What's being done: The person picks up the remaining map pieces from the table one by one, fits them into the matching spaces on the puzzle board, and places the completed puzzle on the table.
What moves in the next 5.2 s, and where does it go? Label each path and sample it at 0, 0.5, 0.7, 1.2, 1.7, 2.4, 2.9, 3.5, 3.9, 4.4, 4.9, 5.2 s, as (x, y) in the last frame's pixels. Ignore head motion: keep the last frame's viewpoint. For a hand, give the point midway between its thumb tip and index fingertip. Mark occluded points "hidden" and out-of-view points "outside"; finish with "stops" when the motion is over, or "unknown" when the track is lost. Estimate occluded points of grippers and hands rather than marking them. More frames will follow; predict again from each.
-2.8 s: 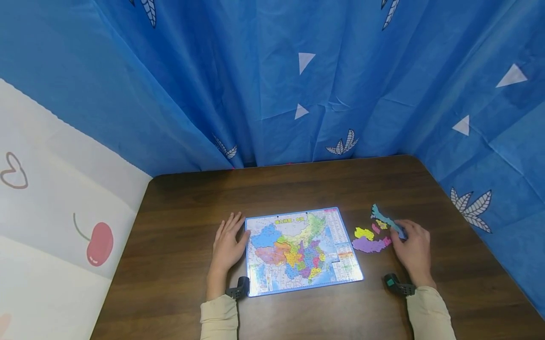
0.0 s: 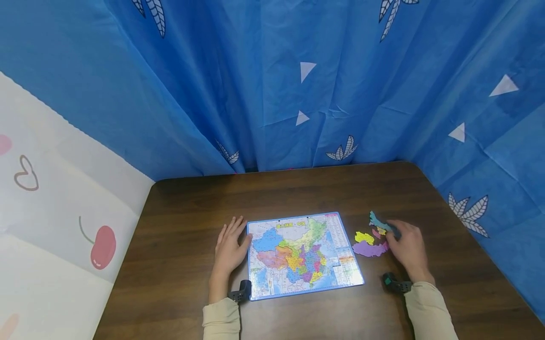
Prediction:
long teal map piece: (382, 225) (382, 226) (382, 225) (381, 226) (381, 226) (379, 222) (374, 221) (363, 219) (357, 220) (348, 221) (342, 222) (339, 223)
right hand: (392, 229) (387, 229) (386, 229) (386, 229) (386, 228) (385, 227) (380, 225) (370, 224) (363, 224) (354, 225) (348, 226) (345, 227)

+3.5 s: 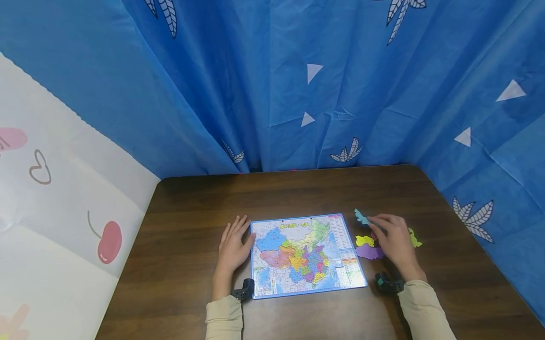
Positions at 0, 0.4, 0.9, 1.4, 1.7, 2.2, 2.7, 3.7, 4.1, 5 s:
long teal map piece: (366, 221) (360, 222) (352, 222) (345, 223) (342, 224) (336, 226) (330, 227) (319, 231) (316, 232) (309, 236)
right hand: (374, 226) (366, 226) (358, 227) (351, 228) (348, 229) (343, 230) (336, 232) (324, 235) (321, 237) (314, 241)

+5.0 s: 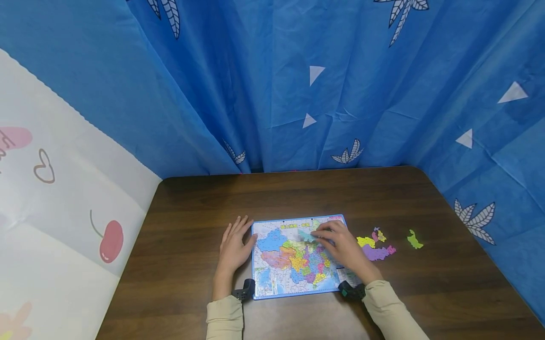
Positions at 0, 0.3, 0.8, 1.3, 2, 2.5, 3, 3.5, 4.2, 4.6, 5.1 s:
long teal map piece: (310, 237) (308, 239) (306, 241) (304, 242) (303, 243) (300, 243) (303, 242) stops
right hand: (315, 241) (313, 242) (311, 244) (308, 246) (307, 247) (299, 248) stops

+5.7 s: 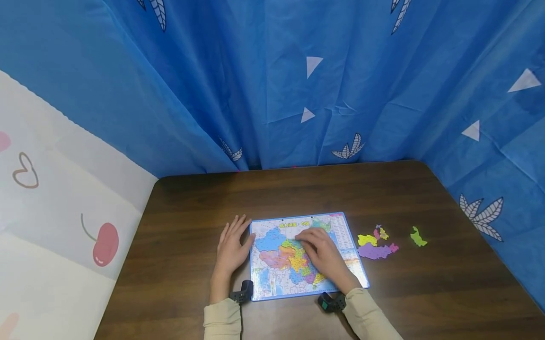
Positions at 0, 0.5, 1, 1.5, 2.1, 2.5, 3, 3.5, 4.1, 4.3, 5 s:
right hand: (298, 244) (300, 243) (317, 236) (318, 233) (317, 234) (317, 234) (316, 234) (317, 236) (329, 235) (331, 234) (346, 234)

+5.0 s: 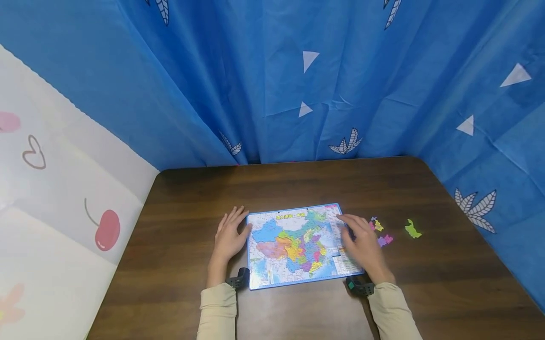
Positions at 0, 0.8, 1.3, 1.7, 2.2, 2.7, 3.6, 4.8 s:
purple map piece with pink tip: (383, 242) (383, 242) (383, 242) (363, 242) (365, 240) stops
right hand: (341, 225) (360, 227) (361, 229) (358, 235) (356, 236) (356, 233) (356, 232) (374, 224)

